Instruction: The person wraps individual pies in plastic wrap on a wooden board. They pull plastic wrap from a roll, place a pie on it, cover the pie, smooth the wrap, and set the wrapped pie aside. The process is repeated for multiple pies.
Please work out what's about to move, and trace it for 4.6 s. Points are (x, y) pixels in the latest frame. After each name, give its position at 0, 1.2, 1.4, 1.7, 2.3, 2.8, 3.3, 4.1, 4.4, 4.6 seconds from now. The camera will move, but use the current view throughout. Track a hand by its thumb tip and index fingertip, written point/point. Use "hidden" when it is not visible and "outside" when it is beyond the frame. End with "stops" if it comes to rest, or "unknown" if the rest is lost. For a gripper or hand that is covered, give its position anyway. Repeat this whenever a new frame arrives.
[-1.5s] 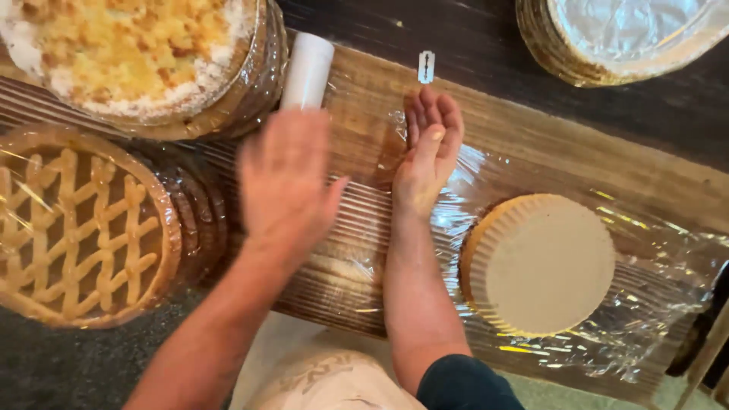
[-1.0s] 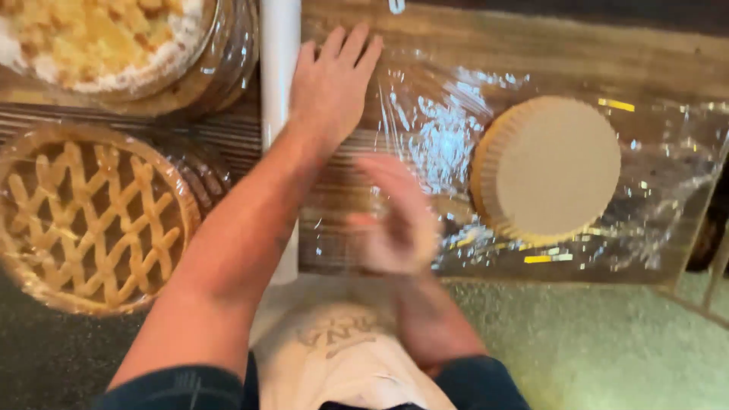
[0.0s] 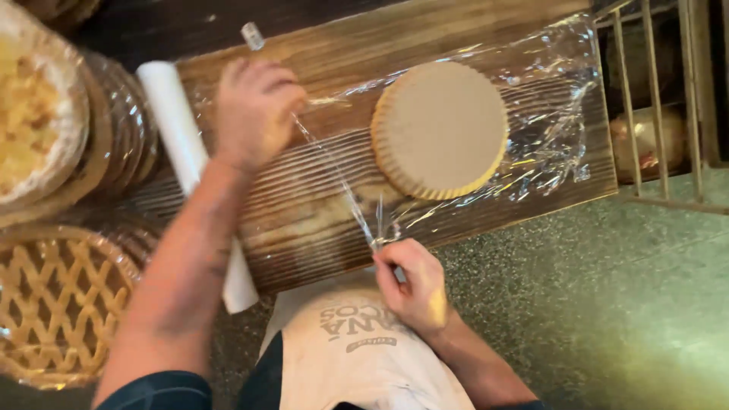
sheet of clear plastic wrap: (450, 137) (472, 141) (466, 144) (466, 144) (491, 135) (471, 124) (430, 136) (438, 132) (436, 140) (438, 139)
left hand: (302, 99)/(306, 98) (553, 12)/outside (568, 23)/(577, 11) (577, 9)/(577, 11) outside outside (408, 52)/(410, 66) (459, 102)/(459, 72) (457, 103)/(458, 74) (459, 110)/(460, 70)
right hand: (382, 256)/(381, 260) (592, 171)/(607, 163) (599, 172)/(594, 177) (632, 170)/(631, 165) (610, 153)/(596, 162) (563, 217)/(560, 214) (419, 235)/(418, 214) (467, 7)/(475, 10) (465, 30)/(465, 33) (456, 37)/(450, 32)

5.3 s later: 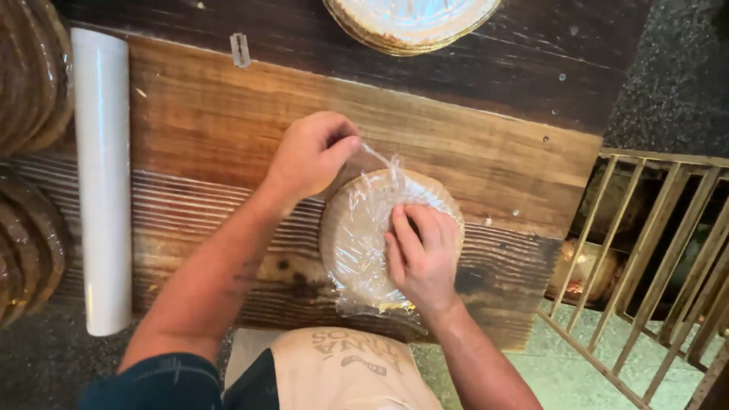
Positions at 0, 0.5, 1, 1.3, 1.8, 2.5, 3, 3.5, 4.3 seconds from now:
yellow-topped pie in a fluted paper case: (391, 239) (391, 239) (391, 239) (391, 239) (391, 239) (391, 239) (391, 239) (392, 239) outside
sheet of clear plastic wrap: (385, 237) (388, 245) (388, 253) (389, 248) (386, 254) (387, 250) (394, 244) (392, 243) outside
left hand: (361, 151)/(360, 144) (404, 202)/(399, 198) (405, 261)/(414, 217) (401, 317)/(419, 245) (411, 314)/(421, 236) (375, 353)/(372, 341) (389, 277)/(376, 265) (381, 225)/(344, 192) unknown
right hand: (384, 234)/(392, 211) (389, 232)/(402, 210) (394, 312)/(387, 302) (409, 327)/(412, 328) (406, 324)/(398, 349) (422, 259)/(404, 252) (362, 293)/(425, 255) (391, 283)/(447, 252) outside

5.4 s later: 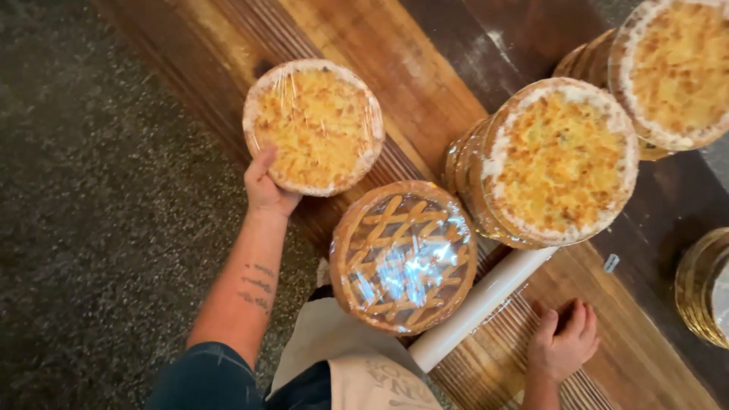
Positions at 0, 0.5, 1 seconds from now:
left hand: (277, 147)/(286, 121) (258, 241)/(262, 234) outside/(487, 396)
right hand: (552, 313)/(579, 305) (557, 316)/(575, 308) (604, 339)/(612, 325)

